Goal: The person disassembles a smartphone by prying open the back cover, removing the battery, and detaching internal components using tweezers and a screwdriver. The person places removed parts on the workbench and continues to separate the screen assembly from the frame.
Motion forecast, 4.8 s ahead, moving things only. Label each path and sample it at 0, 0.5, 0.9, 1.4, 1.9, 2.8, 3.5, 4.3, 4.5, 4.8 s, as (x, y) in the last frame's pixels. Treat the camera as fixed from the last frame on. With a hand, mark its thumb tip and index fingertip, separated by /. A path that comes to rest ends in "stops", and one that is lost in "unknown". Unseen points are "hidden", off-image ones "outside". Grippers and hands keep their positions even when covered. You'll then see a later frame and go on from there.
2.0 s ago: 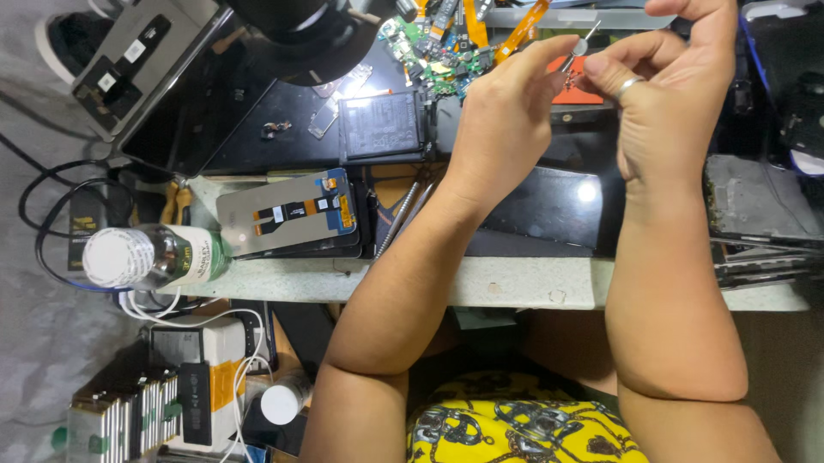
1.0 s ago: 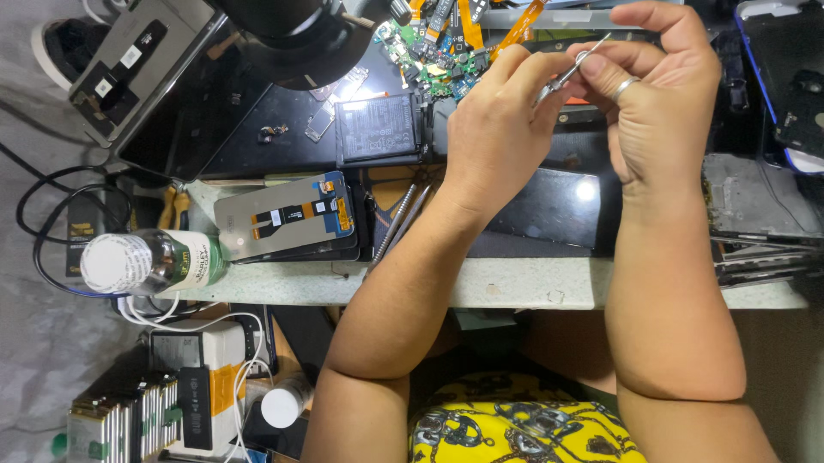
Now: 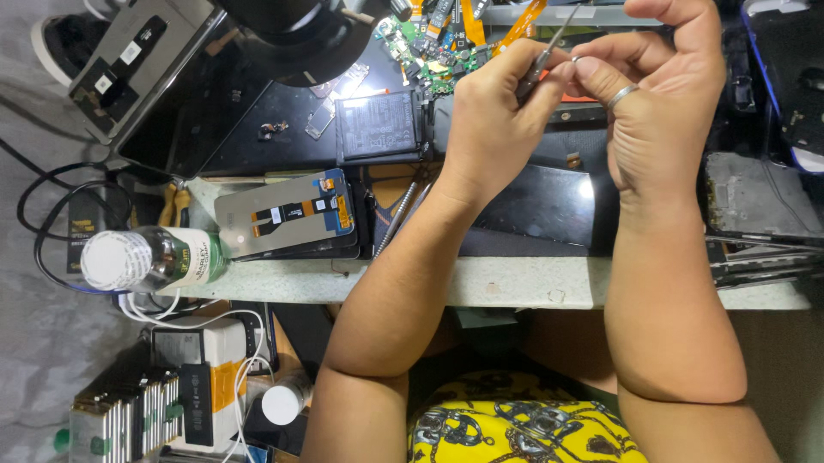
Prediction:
precision screwdriver with red cap: (541, 62) (551, 67) (568, 93) (574, 110) (560, 106) (559, 103) (544, 90) (569, 44) (577, 70) (575, 67)
left hand: (567, 68)/(563, 63) (577, 73)/(574, 46) (559, 85)/(576, 56) (557, 95)/(572, 76) (556, 91)/(566, 76) (551, 105)/(574, 69) (556, 89)/(562, 59) (571, 88)/(559, 21) (562, 95)/(575, 36) (558, 96)/(574, 43)
right hand: (580, 54)/(635, 10) (587, 53)/(633, 7) (579, 58)/(630, 2) (579, 74)/(659, 20) (586, 71)/(647, 19) (590, 91)/(659, 40) (587, 67)/(609, 34) (600, 52)/(621, 36) (605, 50)/(619, 30) (603, 51)/(607, 41)

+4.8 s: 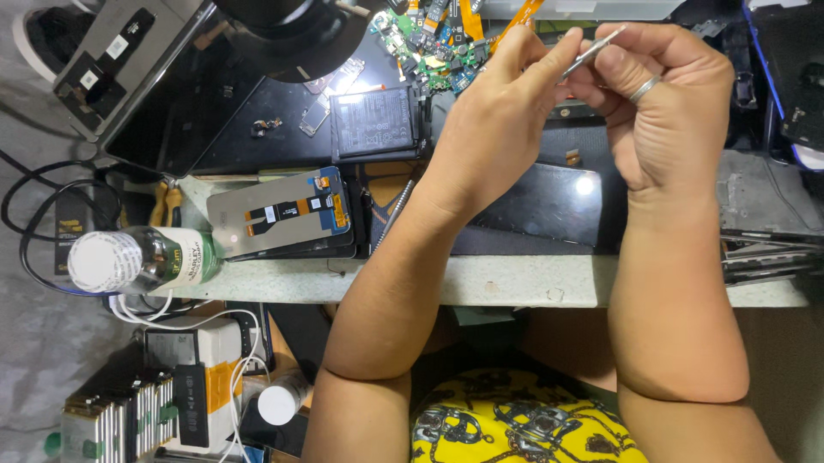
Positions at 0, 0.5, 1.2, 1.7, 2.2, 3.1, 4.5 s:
precision screwdriver with red cap: (577, 62) (559, 79) (393, 305) (370, 313) (427, 236) stops
black smartphone with cracked screen: (546, 205) (546, 205) (546, 205) (546, 205) (546, 205) (546, 205) (563, 256)
metal craft knife: (397, 208) (397, 208) (397, 208) (397, 208) (393, 212) (339, 241) (399, 206)
left hand: (558, 92)/(576, 37) (565, 93)/(553, 63) (410, 263)/(406, 249) (379, 267)/(382, 243) (375, 261)/(376, 240) (339, 270)/(324, 265) (425, 222)/(417, 205)
right hand: (605, 46)/(609, 36) (596, 51)/(600, 42) (540, 238)/(560, 196) (434, 246)/(405, 224) (418, 261)/(371, 230) (433, 250)/(402, 231) (584, 277)/(575, 258)

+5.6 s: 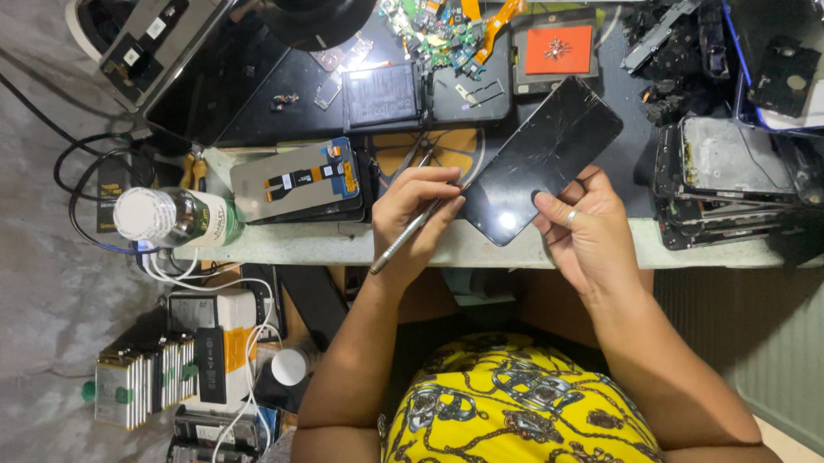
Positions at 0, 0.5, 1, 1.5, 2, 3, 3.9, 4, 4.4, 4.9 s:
metal craft knife: (412, 229) (403, 232) (420, 240) (424, 238) (453, 222) (464, 224) (460, 217) (467, 224) (478, 236) (470, 234)
left hand: (460, 199)/(453, 188) (453, 193)/(446, 189) (465, 192)/(465, 192) (489, 195)/(478, 186) (515, 186)/(500, 177) (524, 180)/(506, 173) (521, 173)/(501, 168) (522, 175)/(506, 170) (527, 183)/(510, 176) (521, 179)/(503, 174)
right hand: (543, 196)/(562, 164) (561, 208)/(547, 200) (545, 166)/(563, 141) (557, 150)/(572, 145) (550, 148)/(565, 139) (548, 147)/(562, 135) (547, 141)/(562, 133) (547, 141)/(561, 136) (549, 140)/(562, 146) (542, 139)/(561, 142)

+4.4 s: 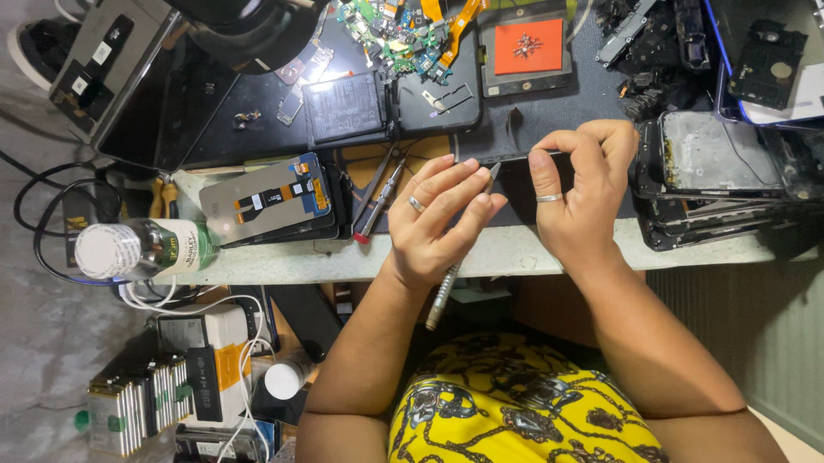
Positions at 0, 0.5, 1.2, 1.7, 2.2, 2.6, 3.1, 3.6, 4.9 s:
metal craft knife: (457, 260) (449, 257) (441, 259) (421, 237) (448, 264) (445, 263) (419, 225) (451, 268) (406, 234)
left hand: (506, 201)/(486, 198) (500, 197)/(479, 195) (487, 193)/(465, 196) (480, 188)/(459, 186) (485, 204)/(456, 223) (487, 200)/(465, 209) (484, 185)/(458, 192) (487, 204)/(459, 225) (459, 194)/(438, 182)

